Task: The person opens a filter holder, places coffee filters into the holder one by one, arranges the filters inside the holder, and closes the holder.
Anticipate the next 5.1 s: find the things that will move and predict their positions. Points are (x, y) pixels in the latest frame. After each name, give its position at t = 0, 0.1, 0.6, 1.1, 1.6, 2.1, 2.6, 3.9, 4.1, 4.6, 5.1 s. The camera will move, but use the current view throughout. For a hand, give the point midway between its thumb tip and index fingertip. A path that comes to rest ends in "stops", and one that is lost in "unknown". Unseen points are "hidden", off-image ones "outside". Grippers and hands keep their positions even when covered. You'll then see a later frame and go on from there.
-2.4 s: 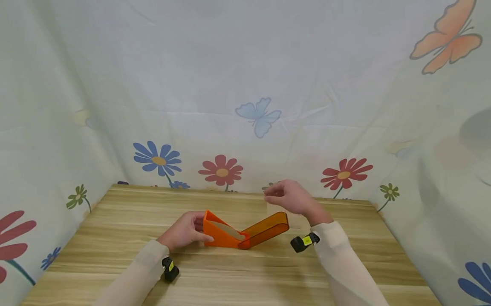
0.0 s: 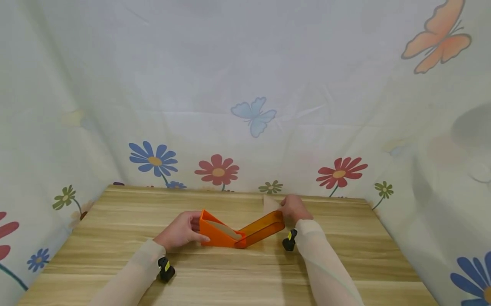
brown paper coffee filter: (273, 207) (273, 206) (273, 205) (273, 206) (273, 203) (260, 194) (238, 202) (218, 220) (218, 221) (218, 225) hidden
right hand: (284, 211) (284, 211) (283, 204) (282, 207) (279, 201) (266, 190) (247, 198) (228, 223) (229, 224) (229, 227) (229, 233)

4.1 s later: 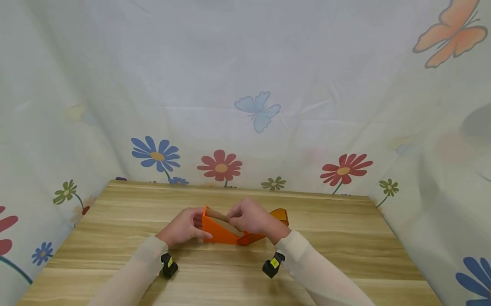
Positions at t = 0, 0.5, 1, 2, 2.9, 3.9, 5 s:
right hand: (231, 221) (231, 224) (232, 230) (270, 211) (272, 213) (267, 212) (228, 209)

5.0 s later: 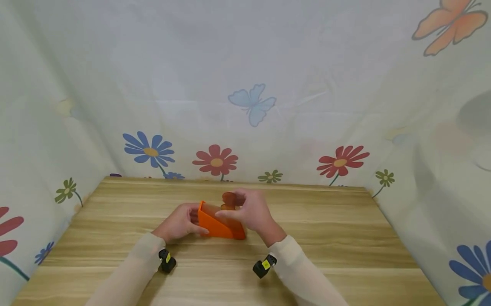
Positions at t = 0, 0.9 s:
right hand: (224, 205) (209, 209)

